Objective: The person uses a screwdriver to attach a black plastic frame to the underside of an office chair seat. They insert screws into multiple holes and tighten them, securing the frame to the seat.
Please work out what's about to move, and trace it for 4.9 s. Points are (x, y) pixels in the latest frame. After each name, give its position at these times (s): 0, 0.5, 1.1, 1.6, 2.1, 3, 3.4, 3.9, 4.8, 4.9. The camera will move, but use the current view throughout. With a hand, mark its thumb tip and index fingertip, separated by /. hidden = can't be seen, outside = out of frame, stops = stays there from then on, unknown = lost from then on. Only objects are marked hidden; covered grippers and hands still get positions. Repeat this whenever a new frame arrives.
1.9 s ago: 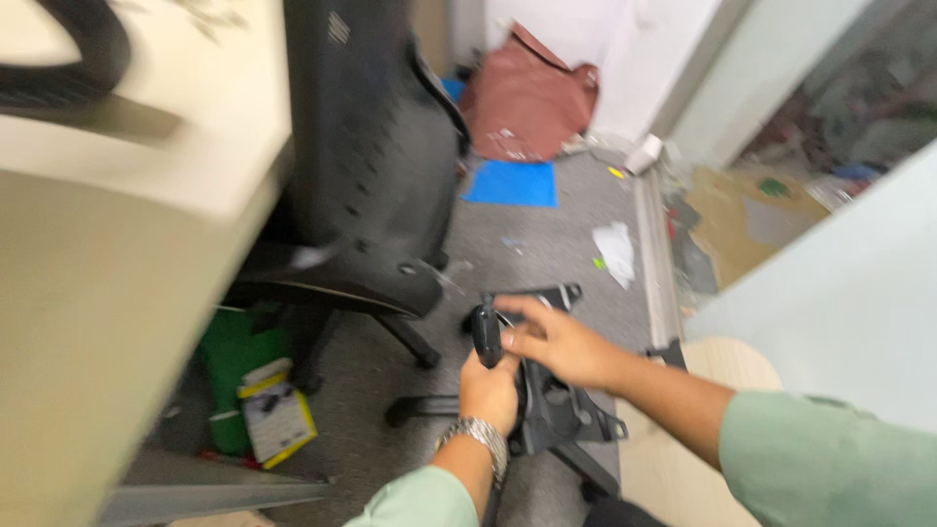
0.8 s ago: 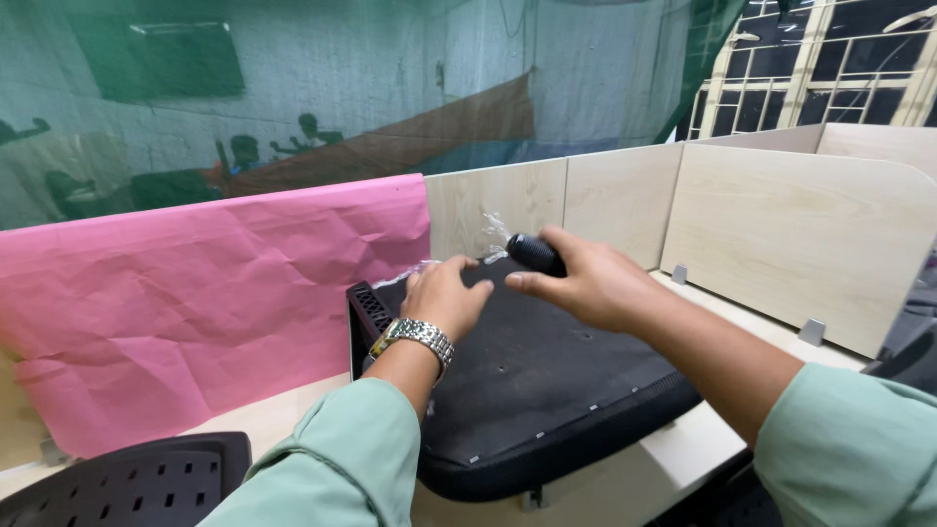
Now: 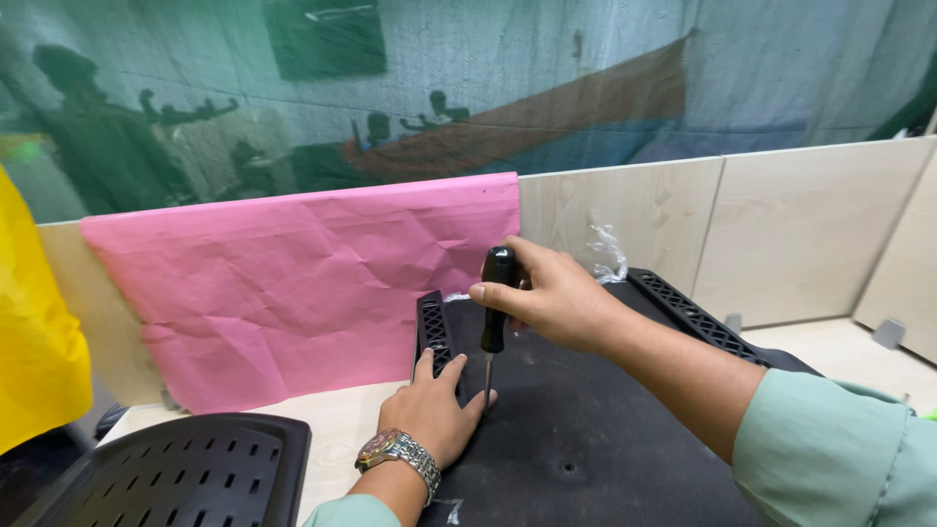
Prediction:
black-handled screwdriver: (495, 319) (479, 304) (452, 311) (439, 317) (439, 321) (440, 328) (445, 326) (428, 340) (423, 346) (419, 353)
left hand: (488, 397)/(457, 358) (448, 378)/(443, 404) (452, 385)/(436, 416) (446, 376)/(435, 411) (452, 391)/(426, 422) (444, 393)/(413, 424) (451, 435)/(442, 406) (455, 412)/(440, 408) stops
right hand: (480, 291)/(496, 270) (469, 275)/(468, 246) (435, 285)/(434, 255) (409, 285)/(416, 268) (434, 287)/(421, 272) (411, 291)/(422, 275) (419, 287)/(433, 267) (384, 308)/(401, 284) (378, 308)/(398, 297) (368, 324)/(386, 311)

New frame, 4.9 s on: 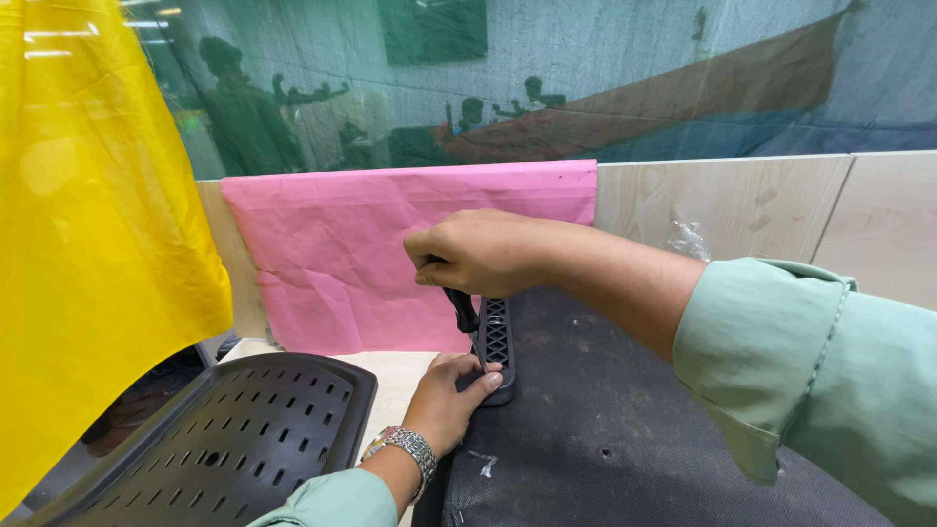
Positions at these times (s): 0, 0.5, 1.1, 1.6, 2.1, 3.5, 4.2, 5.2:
black-handled screwdriver: (464, 310) (474, 301) (469, 300) (477, 294) (473, 286) (484, 300) stops
left hand: (498, 379)/(488, 375) (498, 380)/(484, 376) (494, 374)/(478, 374) (500, 398)/(489, 371) (493, 386)/(493, 361) (493, 379)/(487, 374) (491, 387)/(489, 370) (493, 379)/(486, 376)
right hand: (422, 279)/(438, 271) (436, 265)/(451, 255) (445, 276)/(417, 269) (441, 247)/(457, 249) (440, 243)/(456, 240) (442, 259)/(479, 248) (450, 267)/(456, 257) (453, 247)/(462, 245)

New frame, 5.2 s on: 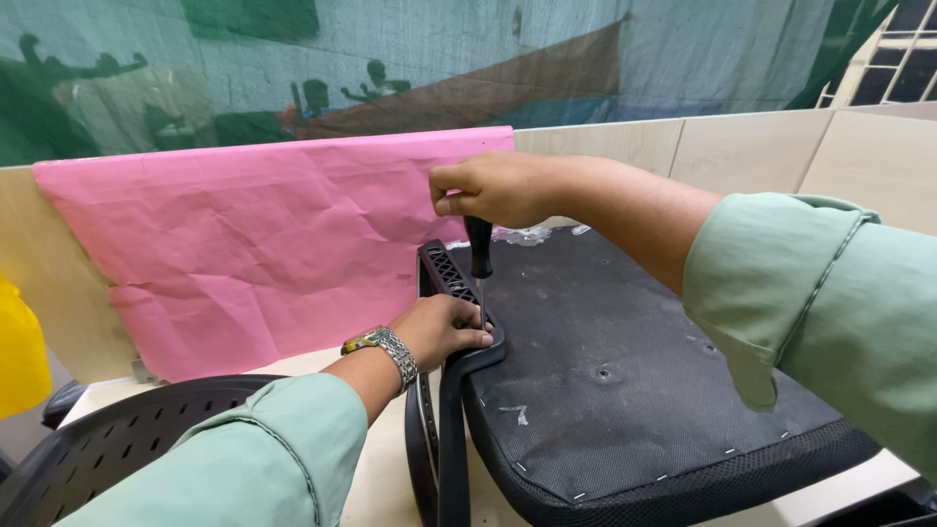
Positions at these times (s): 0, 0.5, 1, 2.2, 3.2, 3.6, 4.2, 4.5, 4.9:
right hand: (446, 211)/(448, 210) (456, 238)/(433, 234) (439, 213)/(460, 212) (457, 249)/(417, 230) (443, 231)/(433, 226) (452, 252)/(405, 235) (451, 221)/(432, 213) (437, 226)/(422, 222) (426, 225)/(413, 224)

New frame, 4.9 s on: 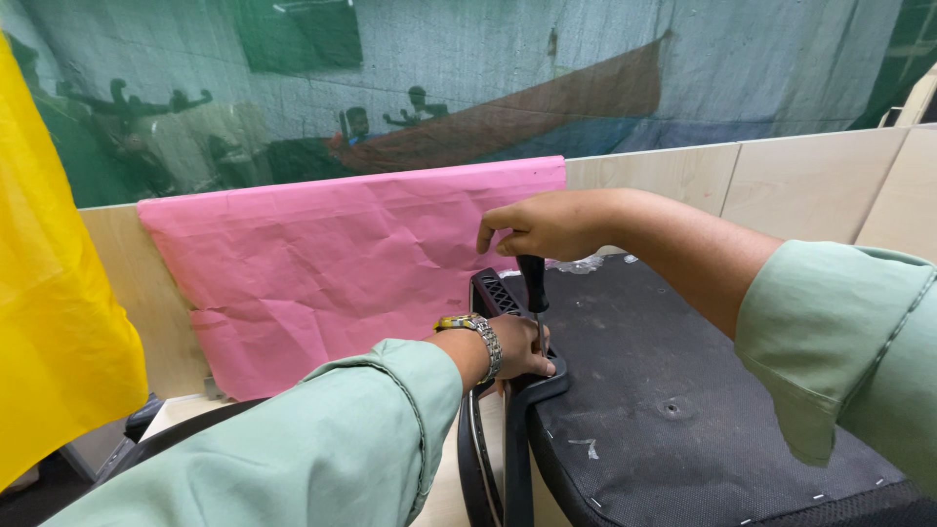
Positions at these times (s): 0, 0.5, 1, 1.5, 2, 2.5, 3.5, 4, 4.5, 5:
right hand: (500, 252)/(485, 250) (516, 267)/(486, 257) (523, 257)/(503, 252) (498, 256)/(500, 253) (524, 268)/(489, 254) (503, 253)/(481, 245) (518, 256)/(498, 245) (506, 255)/(507, 246) (525, 248)/(516, 244) (523, 269)/(493, 257)

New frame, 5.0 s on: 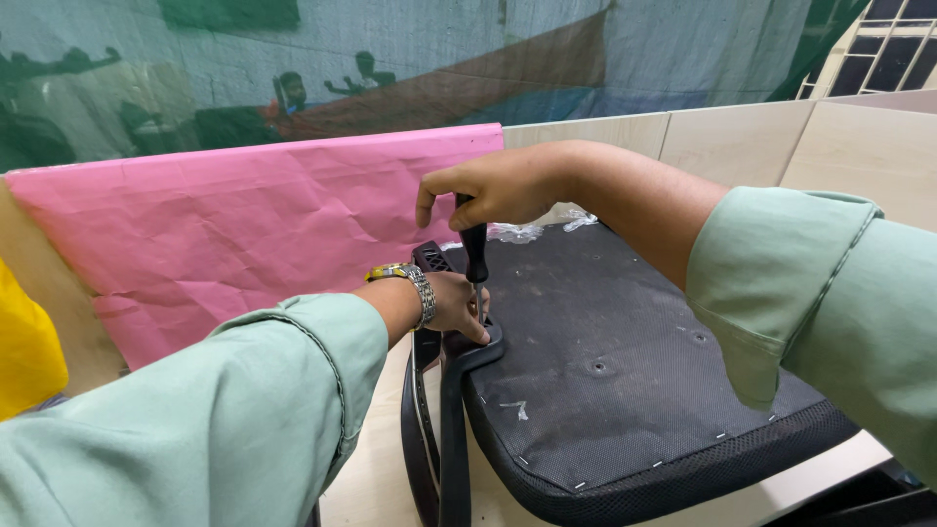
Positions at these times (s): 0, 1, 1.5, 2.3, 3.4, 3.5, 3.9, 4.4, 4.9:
black-handled screwdriver: (476, 261) (473, 261) (480, 261) (476, 260) (491, 256) (488, 256) (481, 254) (482, 256) (494, 253)
left hand: (485, 343)/(474, 326) (483, 343)/(478, 330) (484, 343)/(479, 332) (489, 343)/(480, 327) (489, 344)/(491, 316) (490, 344)/(492, 315) (485, 346)/(500, 311) (493, 339)/(484, 325) (508, 339)/(485, 321)
right hand: (454, 234)/(424, 224) (458, 236)/(427, 220) (469, 234)/(428, 214) (470, 239)/(427, 222) (466, 215)/(466, 208) (467, 219)/(458, 210) (459, 223)/(443, 208) (467, 231)/(450, 212) (468, 201)/(466, 199)

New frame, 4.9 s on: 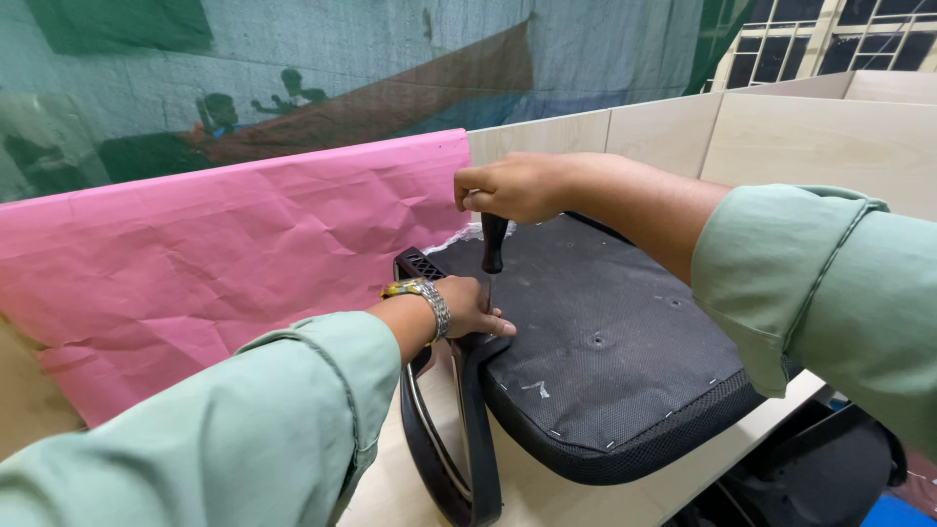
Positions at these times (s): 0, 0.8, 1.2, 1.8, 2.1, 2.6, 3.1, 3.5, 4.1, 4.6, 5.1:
black-handled screwdriver: (492, 252) (479, 240) (486, 252) (483, 255) (475, 259) (476, 256) (473, 261) (473, 255) (475, 258) (471, 246) (474, 253)
left hand: (509, 333)/(481, 321) (520, 241)/(505, 237) (496, 252)/(499, 251) (502, 258)/(483, 245) (483, 255)/(484, 245) (499, 255)/(480, 252) (482, 266)/(478, 252) (496, 265)/(474, 257) (492, 275)/(479, 270) (488, 257)/(485, 250) (493, 269)/(477, 265)
right hand: (463, 205)/(458, 203) (453, 211)/(470, 202) (461, 228)/(467, 213) (453, 206)/(464, 204) (441, 227)/(433, 215) (444, 214)/(460, 210) (450, 241)/(437, 228) (445, 221)/(457, 213) (440, 225)/(462, 220) (451, 224)/(449, 217) (445, 224)/(458, 215)

